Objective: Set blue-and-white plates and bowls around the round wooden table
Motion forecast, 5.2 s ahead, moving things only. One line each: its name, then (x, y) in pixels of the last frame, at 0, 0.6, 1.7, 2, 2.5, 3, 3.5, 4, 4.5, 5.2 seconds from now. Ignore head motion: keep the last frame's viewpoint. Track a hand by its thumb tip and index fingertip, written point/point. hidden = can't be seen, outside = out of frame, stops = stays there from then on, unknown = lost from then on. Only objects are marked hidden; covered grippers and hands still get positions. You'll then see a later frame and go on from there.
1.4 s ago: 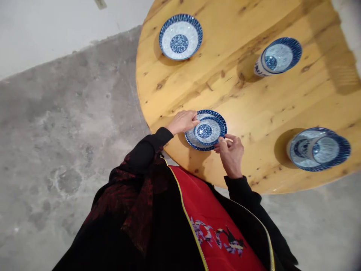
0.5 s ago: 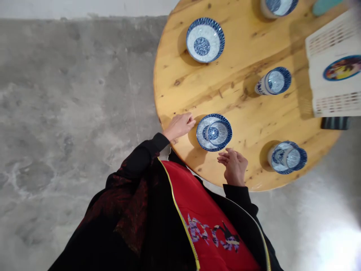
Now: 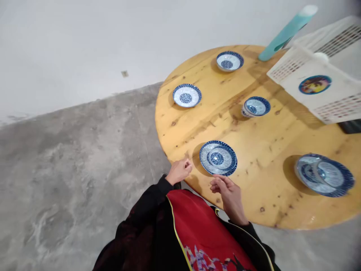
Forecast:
blue-and-white plate: (187, 96) (187, 96) (187, 96) (187, 96) (187, 96) (188, 92) (188, 90) (189, 87) (191, 86) (193, 80)
left hand: (191, 167)/(191, 170) (181, 176)/(181, 178) (149, 117)/(148, 119) (157, 103)/(157, 104) (169, 89)/(168, 91) (178, 87)/(174, 89) (180, 86)/(173, 87) (180, 83)/(174, 85) (182, 83)/(176, 86) (192, 73)/(186, 76)
right hand: (215, 176)/(214, 177) (196, 174)/(193, 173) (156, 126)/(157, 130) (167, 110)/(167, 116) (178, 109)/(176, 115) (181, 99)/(177, 104) (181, 95)/(176, 101) (180, 99)/(176, 100) (180, 102)/(177, 100) (197, 108)/(192, 108)

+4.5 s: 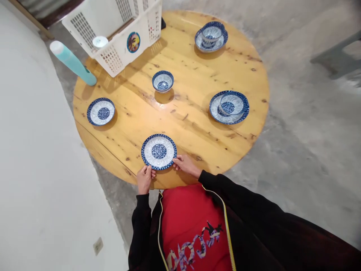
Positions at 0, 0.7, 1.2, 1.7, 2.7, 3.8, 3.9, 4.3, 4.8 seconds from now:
blue-and-white plate: (159, 152) (171, 159) stops
blue-and-white bowl: (163, 81) (163, 81) (163, 81) (163, 86) (162, 136) (165, 151) stops
left hand: (152, 164)/(153, 171) (135, 155)/(138, 161) (146, 99)/(148, 101) (153, 88)/(154, 91) (149, 143)/(150, 144) (140, 160)/(143, 162) (139, 164)/(141, 166) (141, 171)/(142, 171) (153, 187)/(152, 173)
right hand: (173, 160)/(174, 165) (183, 139)/(184, 145) unknown

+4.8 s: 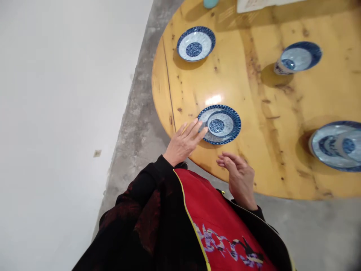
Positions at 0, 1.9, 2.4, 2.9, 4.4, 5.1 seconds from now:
blue-and-white bowl: (300, 58) (300, 58) (300, 58) (300, 58) (300, 58) (259, 38)
left hand: (194, 141)/(206, 129) (122, 137)/(126, 137) (131, 84)/(131, 96) (173, 78)/(162, 85) (223, 31)/(220, 39) unknown

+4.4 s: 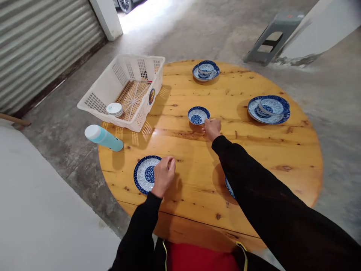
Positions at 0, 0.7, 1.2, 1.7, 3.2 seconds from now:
blue-and-white bowl: (199, 117) (180, 134) (163, 150) (155, 176) (156, 175)

